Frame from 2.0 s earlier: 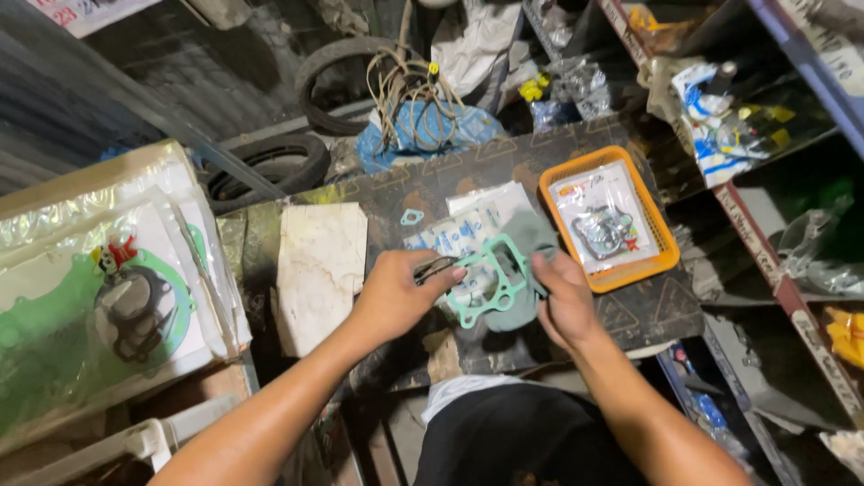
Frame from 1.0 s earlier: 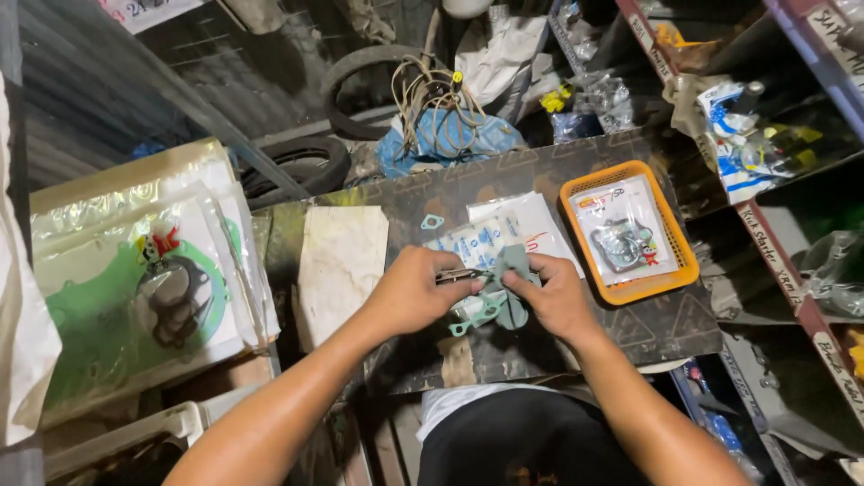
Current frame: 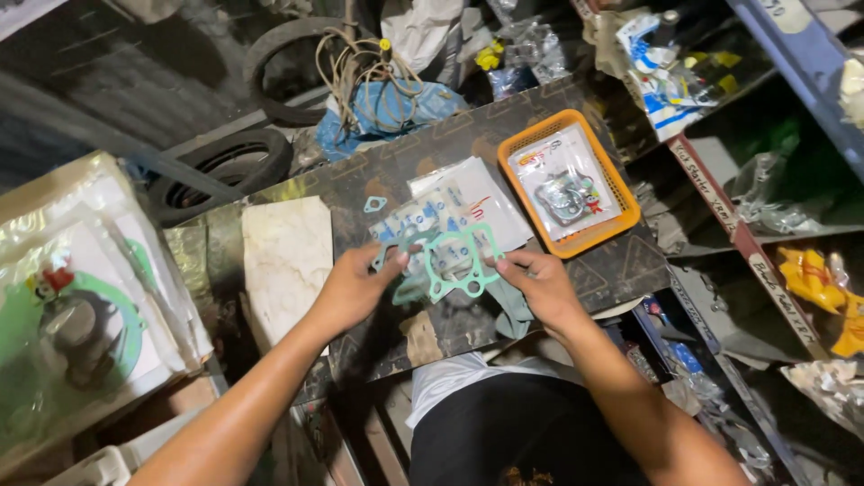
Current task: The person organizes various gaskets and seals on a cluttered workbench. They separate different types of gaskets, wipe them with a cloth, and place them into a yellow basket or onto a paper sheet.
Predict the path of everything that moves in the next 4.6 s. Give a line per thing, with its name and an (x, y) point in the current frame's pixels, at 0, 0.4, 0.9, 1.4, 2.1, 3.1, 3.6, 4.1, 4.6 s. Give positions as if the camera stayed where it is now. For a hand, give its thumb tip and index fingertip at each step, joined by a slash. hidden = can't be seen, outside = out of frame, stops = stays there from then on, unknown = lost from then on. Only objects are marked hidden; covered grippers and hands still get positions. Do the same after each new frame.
grey-green wiping cloth: (510, 305) (510, 305) (485, 298) (456, 249) (463, 260) (453, 247) (477, 224) (490, 221) (442, 254)
green cylinder gasket: (460, 262) (459, 262) (542, 195) stops
green cylinder gasket: (405, 259) (405, 256) (409, 266) (402, 260) (421, 280) (413, 279) (408, 282) (393, 271) (402, 271)
left hand: (405, 262)/(405, 268) (408, 257)/(417, 252) (405, 264)/(417, 259) (407, 258)/(410, 274) (416, 276)/(414, 255) (413, 276)/(404, 301) (397, 276)/(388, 304) (390, 267)/(389, 275) (403, 272)/(402, 273)
right hand: (498, 259)/(492, 255) (498, 265)/(495, 261) (481, 253)/(471, 247) (480, 245)/(479, 222) (471, 241)/(466, 242) (455, 237)/(458, 242) (492, 206)/(497, 217) (499, 208)/(494, 206) (439, 253)/(445, 247)

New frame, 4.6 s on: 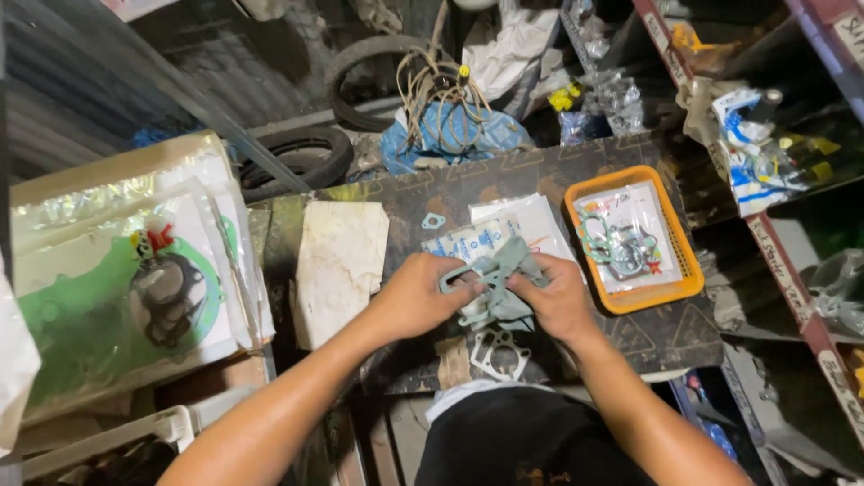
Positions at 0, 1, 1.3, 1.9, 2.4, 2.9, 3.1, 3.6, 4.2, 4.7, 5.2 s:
grey-green wiping cloth: (505, 281) (505, 298) (527, 293) (516, 323) (506, 340) (521, 374) (535, 365) (571, 367) (641, 298) (644, 292) (688, 271)
green cylinder gasket: (470, 290) (476, 290) (478, 294) (474, 331) (474, 338) (459, 349) (480, 345) (548, 301) (609, 256) (601, 238) (629, 234)
left hand: (473, 292)/(469, 292) (473, 281)/(473, 289) (474, 282)/(475, 283) (481, 311)/(481, 311) (478, 322)/(478, 319) (482, 321)/(475, 327) (491, 310)/(482, 322) (533, 298)/(535, 303) (614, 246)/(603, 245) (619, 243)/(607, 238) (650, 241)/(628, 226)
right hand: (503, 280)/(508, 275) (496, 285)/(501, 278) (526, 273)/(528, 276) (527, 300)/(523, 296) (503, 312)/(512, 315) (493, 328)/(492, 328) (524, 310)/(518, 316) (579, 308)/(569, 308) (637, 260)/(634, 262) (626, 253)/(622, 254) (687, 224)/(682, 223)

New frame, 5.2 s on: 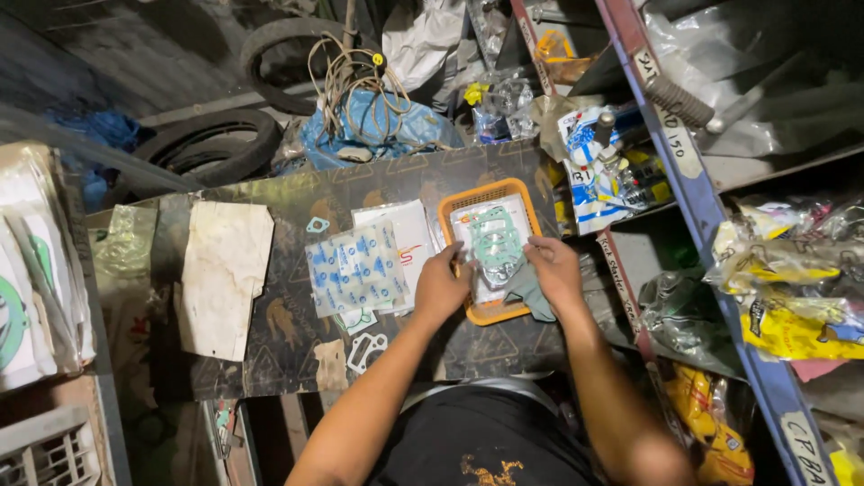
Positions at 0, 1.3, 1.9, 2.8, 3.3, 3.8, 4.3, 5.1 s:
grey-green wiping cloth: (528, 289) (373, 363) (384, 359) (390, 314) (383, 280) (398, 246) (404, 260) (412, 273)
silver and green cylinder gasket: (366, 352) (362, 380) (375, 385) (388, 361) (375, 331) (361, 300) stops
left hand: (471, 266)/(461, 248) (343, 371)/(337, 367) (344, 368)/(342, 369) (361, 347)/(358, 348) (361, 323)/(341, 279) (379, 324)/(362, 280) (380, 326)/(363, 275) (369, 320)/(357, 274)
right hand: (525, 244)/(529, 240) (369, 370)/(384, 339) (390, 352)/(391, 338) (403, 304)/(404, 292) (391, 306)/(382, 279) (384, 285)/(383, 261) (394, 300)/(397, 269) (398, 303)/(397, 278)

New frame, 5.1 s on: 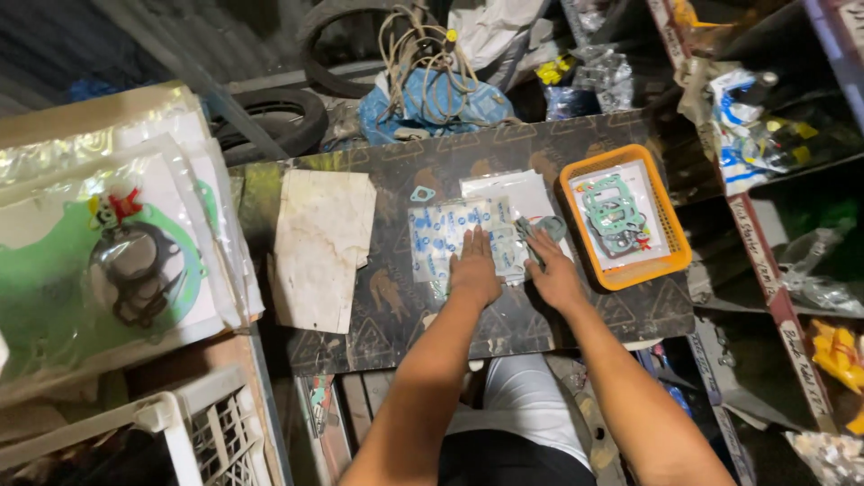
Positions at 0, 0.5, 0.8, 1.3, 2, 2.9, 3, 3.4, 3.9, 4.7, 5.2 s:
grey-green wiping cloth: (543, 232) (543, 232) (542, 232) (545, 237) (547, 238) (548, 237) (546, 237) (542, 233) (543, 227) (491, 219) (508, 257)
silver and green cylinder gasket: (502, 252) (502, 252) (502, 252) (502, 252) (502, 252) (505, 265) (504, 266) (485, 219) (475, 225) (477, 230) (475, 233)
left hand: (503, 279)/(485, 234) (512, 274)/(484, 234) (502, 282)/(484, 235) (498, 285)/(484, 238) (504, 287)/(486, 241) (500, 262)/(497, 248) (499, 260)/(495, 248) (481, 223)/(484, 219) (462, 236)/(461, 236) (476, 234)/(474, 227) (449, 232)/(452, 226)
right hand: (527, 263)/(525, 238) (527, 264)/(525, 236) (528, 265)/(525, 236) (532, 268)/(527, 241) (532, 270)/(529, 242) (532, 272)/(527, 244) (530, 272)/(527, 243) (526, 266)/(525, 238) (527, 255)/(527, 234) (491, 251)/(491, 225) (516, 278)/(515, 260)

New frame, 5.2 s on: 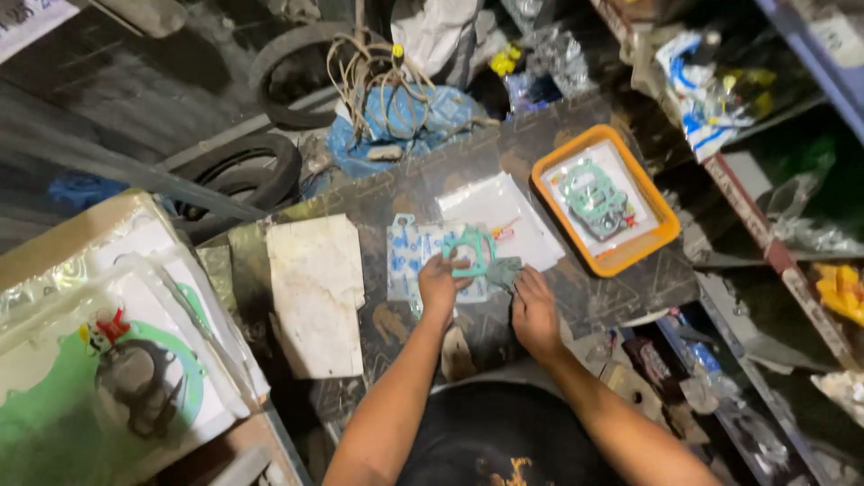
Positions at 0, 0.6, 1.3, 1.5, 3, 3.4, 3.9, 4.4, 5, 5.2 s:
grey-green wiping cloth: (505, 273) (498, 293) (500, 287) (496, 289) (526, 287) (546, 259) (531, 259) (481, 238) (514, 255) (515, 278)
silver and green cylinder gasket: (468, 252) (483, 246) (609, 210) stops
clear plastic bag with blue print: (433, 262) (433, 262) (433, 262) (433, 262) (460, 271) (487, 255) (497, 249) stops
left hand: (442, 261)/(445, 252) (466, 258)/(467, 250) (462, 277)/(463, 264) (460, 303)/(423, 263) (443, 275)/(435, 269) (486, 259)/(482, 255) (493, 308)/(500, 272) (481, 306)/(480, 294) (478, 300)/(495, 273) (476, 296)/(490, 276)
right hand: (517, 293)/(512, 275) (533, 280)/(518, 279) (559, 272)/(544, 268) (507, 305)/(509, 274) (527, 294)/(527, 284) (554, 262)/(559, 246) (533, 272)/(524, 261) (469, 271)/(471, 247) (512, 286)/(502, 260) (504, 313)/(498, 278)

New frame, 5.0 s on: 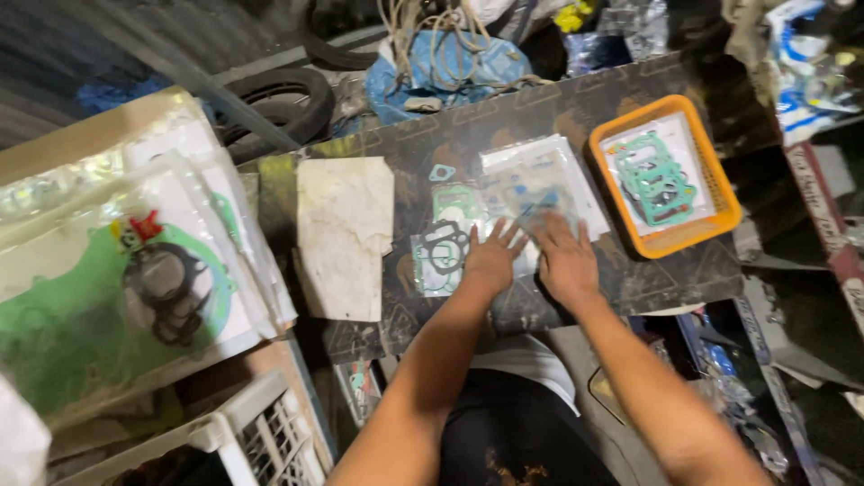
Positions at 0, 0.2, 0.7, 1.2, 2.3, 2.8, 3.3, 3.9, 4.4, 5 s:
grey-green wiping cloth: (548, 221) (546, 246) (537, 274) (591, 248) (581, 259) (565, 248) (554, 232) (527, 231) (555, 228) (542, 216)
clear plastic bag with blue print: (531, 207) (531, 207) (531, 207) (531, 207) (531, 214) (530, 211) (548, 228) stops
left hand: (504, 263)/(524, 239) (503, 258)/(519, 242) (507, 267)/(525, 234) (507, 270)/(527, 237) (504, 271)/(524, 241) (535, 195)/(528, 209) (519, 240)/(511, 223) (507, 263)/(515, 254) (505, 268)/(518, 250) (508, 254)/(511, 217)
right hand: (542, 253)/(534, 226) (529, 279)/(529, 244) (518, 304)/(523, 272) (564, 271)/(585, 247) (565, 253)/(571, 243) (551, 250)/(558, 234) (553, 248)/(559, 220) (527, 256)/(516, 226) (540, 245)/(539, 226) (518, 248)/(535, 213)

